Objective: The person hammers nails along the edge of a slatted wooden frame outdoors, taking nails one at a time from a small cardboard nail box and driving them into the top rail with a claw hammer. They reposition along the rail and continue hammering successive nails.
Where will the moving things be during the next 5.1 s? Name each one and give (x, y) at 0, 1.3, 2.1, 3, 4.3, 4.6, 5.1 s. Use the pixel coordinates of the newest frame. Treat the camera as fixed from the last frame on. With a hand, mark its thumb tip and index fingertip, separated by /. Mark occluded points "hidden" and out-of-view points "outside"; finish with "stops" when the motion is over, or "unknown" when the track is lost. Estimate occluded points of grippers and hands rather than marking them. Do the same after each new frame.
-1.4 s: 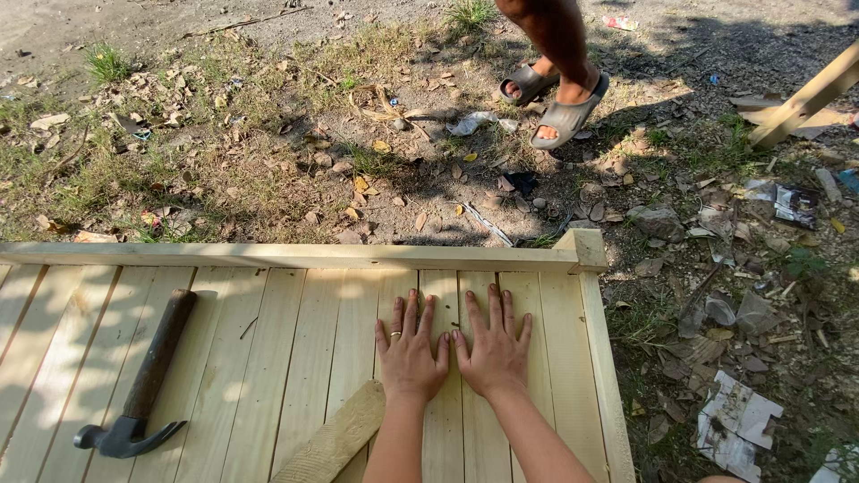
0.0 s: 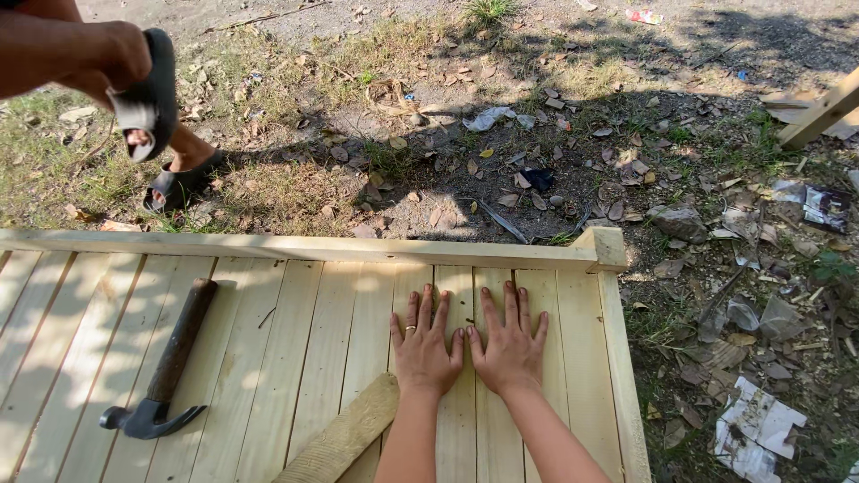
claw hammer: (166, 376) (166, 376) (166, 376) (178, 363) (310, 419) (326, 415) (335, 405)
yellow cardboard nail box: hidden outside outside outside outside (222, 390) (246, 371)
left hand: (459, 332)/(443, 290) (453, 330)/(439, 291) (458, 330)/(442, 291) (235, 389)/(208, 376) (174, 395)/(186, 393) (240, 316)/(244, 302) (264, 340)/(269, 336)
right hand: (473, 331)/(487, 289) (468, 309)/(470, 306) (481, 270)/(479, 245) (286, 373)/(262, 337) (261, 367)/(291, 375) (301, 334)/(319, 353) (322, 333)/(331, 348)

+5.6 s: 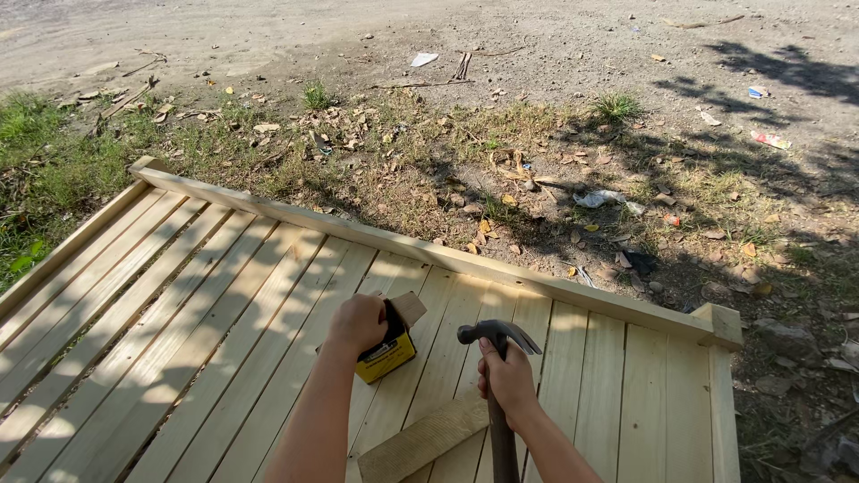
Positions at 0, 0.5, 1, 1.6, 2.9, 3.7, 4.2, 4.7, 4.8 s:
claw hammer: (499, 396) (558, 418) (673, 444) (649, 445) (692, 452) (697, 450) stops
steel nail: hidden (456, 290) (658, 358) (664, 345) (673, 353) (657, 346) (653, 345) (661, 347) (662, 347)
left hand: (378, 326)/(380, 322) (465, 284)/(460, 287) (656, 354)/(664, 350) (654, 348)/(657, 343) (660, 354)/(659, 350) (649, 353)/(649, 350) (647, 343)/(647, 339) (651, 347)/(653, 344) (651, 346)/(653, 343)
right hand: (482, 340)/(484, 358) (543, 356)/(541, 374) (670, 407)/(664, 409) (643, 416)/(641, 419) (678, 421)/(679, 426) (710, 422)/(715, 417) stops

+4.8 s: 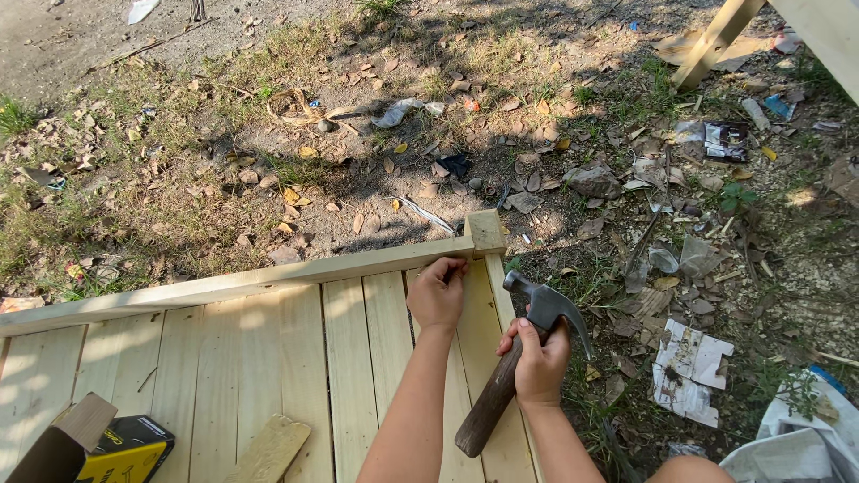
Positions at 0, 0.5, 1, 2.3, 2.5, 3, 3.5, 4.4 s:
claw hammer: (513, 362) (514, 363) (522, 349) (517, 359) (516, 360) (519, 358) (521, 356) (530, 333)
steel nail: (463, 267) (468, 270) (473, 269) (476, 262) (476, 262) (476, 262) (480, 267) (482, 267)
left hand: (460, 267)/(461, 262) (467, 268)/(465, 266) (474, 271)/(466, 266) (453, 315)/(455, 296) (470, 326)/(466, 293) (475, 282)/(470, 277) (481, 271)/(478, 272) (483, 270)/(477, 269)
right hand: (524, 320)/(530, 309) (525, 320)/(530, 311) (503, 300)/(510, 302) (497, 317)/(511, 320) (490, 337)/(521, 311) (499, 340)/(522, 336) (499, 339)/(514, 340) (509, 311)/(530, 295)

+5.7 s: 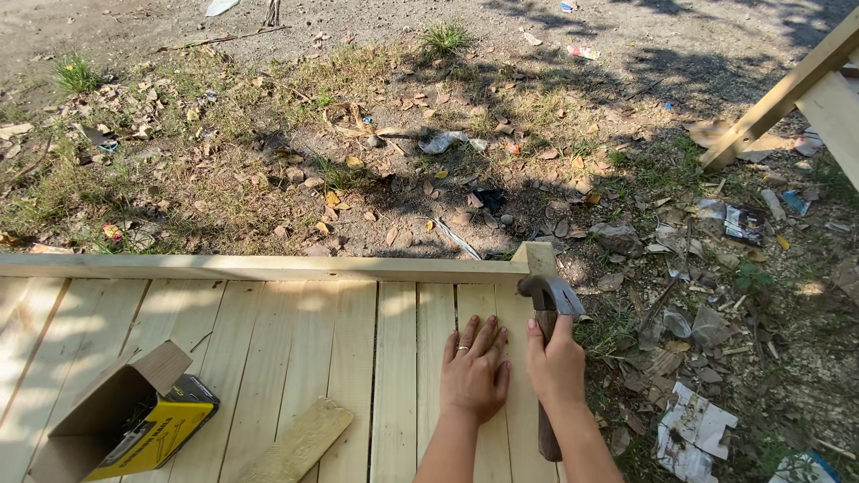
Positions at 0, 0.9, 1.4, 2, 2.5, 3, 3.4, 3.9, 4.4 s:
claw hammer: (549, 356) (553, 354) (547, 353) (565, 351) (570, 349) (553, 348) (564, 348) (508, 377) (333, 418)
left hand: (504, 364)/(502, 329) (505, 362)/(503, 326) (506, 364)/(504, 327) (502, 362)/(498, 334) (473, 347)/(463, 317) (474, 352)/(466, 318) (474, 348)/(465, 317) (432, 351)/(434, 327) (235, 383)/(236, 372)
right hand: (532, 316)/(553, 307) (537, 319)/(555, 309) (529, 316)/(550, 310) (549, 320)/(569, 313) (554, 321)/(566, 314) (533, 316)/(555, 311) (547, 310)/(561, 311) (491, 343)/(500, 353) (303, 406)/(319, 397)

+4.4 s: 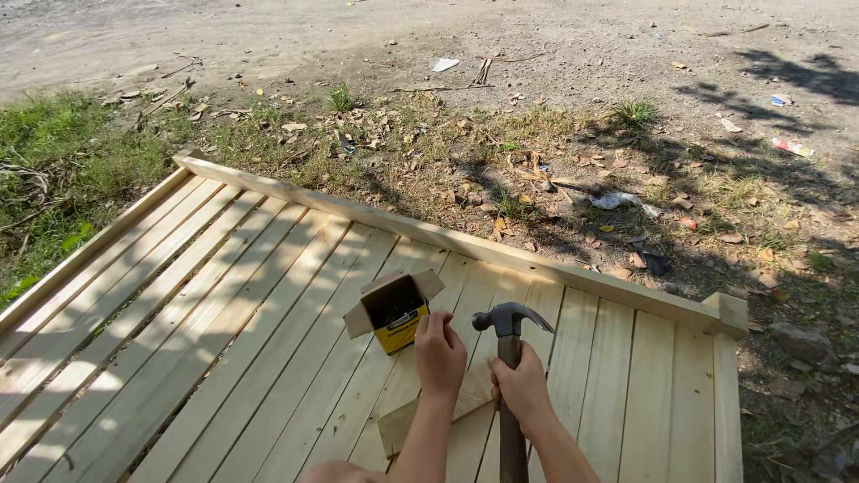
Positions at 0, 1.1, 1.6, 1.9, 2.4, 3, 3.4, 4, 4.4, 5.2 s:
claw hammer: (510, 378) (519, 388) (597, 398) (649, 406) (647, 405) (690, 432) (688, 426) stops
steel nail: hidden hidden (565, 328) (664, 368) (642, 374) (628, 311) (663, 309) stops
left hand: (446, 324)/(449, 317) (400, 300)/(394, 291) (533, 334)/(538, 332) (618, 390)/(618, 373) (605, 397)/(597, 375) (603, 333)/(599, 325) (638, 328)/(630, 327) (635, 327)/(629, 327) (638, 328)/(633, 329) (636, 335)/(631, 334)
right hand: (490, 359)/(502, 358) (502, 392)/(509, 384) (577, 396)/(586, 395) (630, 385)/(639, 396) (625, 392)/(635, 390) (678, 406)/(686, 411) (675, 402)/(696, 400) stops

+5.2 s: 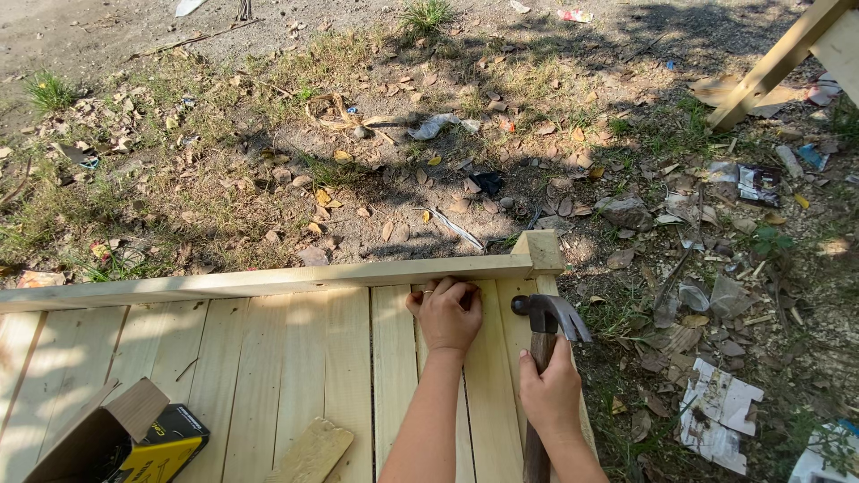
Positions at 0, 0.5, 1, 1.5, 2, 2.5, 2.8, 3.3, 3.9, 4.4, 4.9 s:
claw hammer: (542, 369) (533, 353) (522, 348) (540, 364) (531, 354) (524, 344) (529, 339) (528, 339) (493, 380) (280, 442) (286, 418)
left hand: (475, 292)/(471, 292) (476, 294)/(472, 297) (478, 296)/(472, 298) (477, 295)/(475, 296) (481, 354)/(478, 326) (479, 359)/(479, 324) (483, 356)/(482, 324) (485, 356)/(485, 322) (439, 362)/(442, 338) (169, 396)/(159, 386) (177, 395)/(183, 386)
right hand: (525, 352)/(543, 339) (509, 330)/(527, 310) (497, 328)/(517, 301) (519, 339)/(542, 319) (512, 328)/(534, 322) (499, 333)/(512, 306) (505, 320)/(523, 288) (506, 319)/(522, 293) (468, 368)/(484, 366) (254, 459)/(270, 429) (270, 454)/(290, 417)

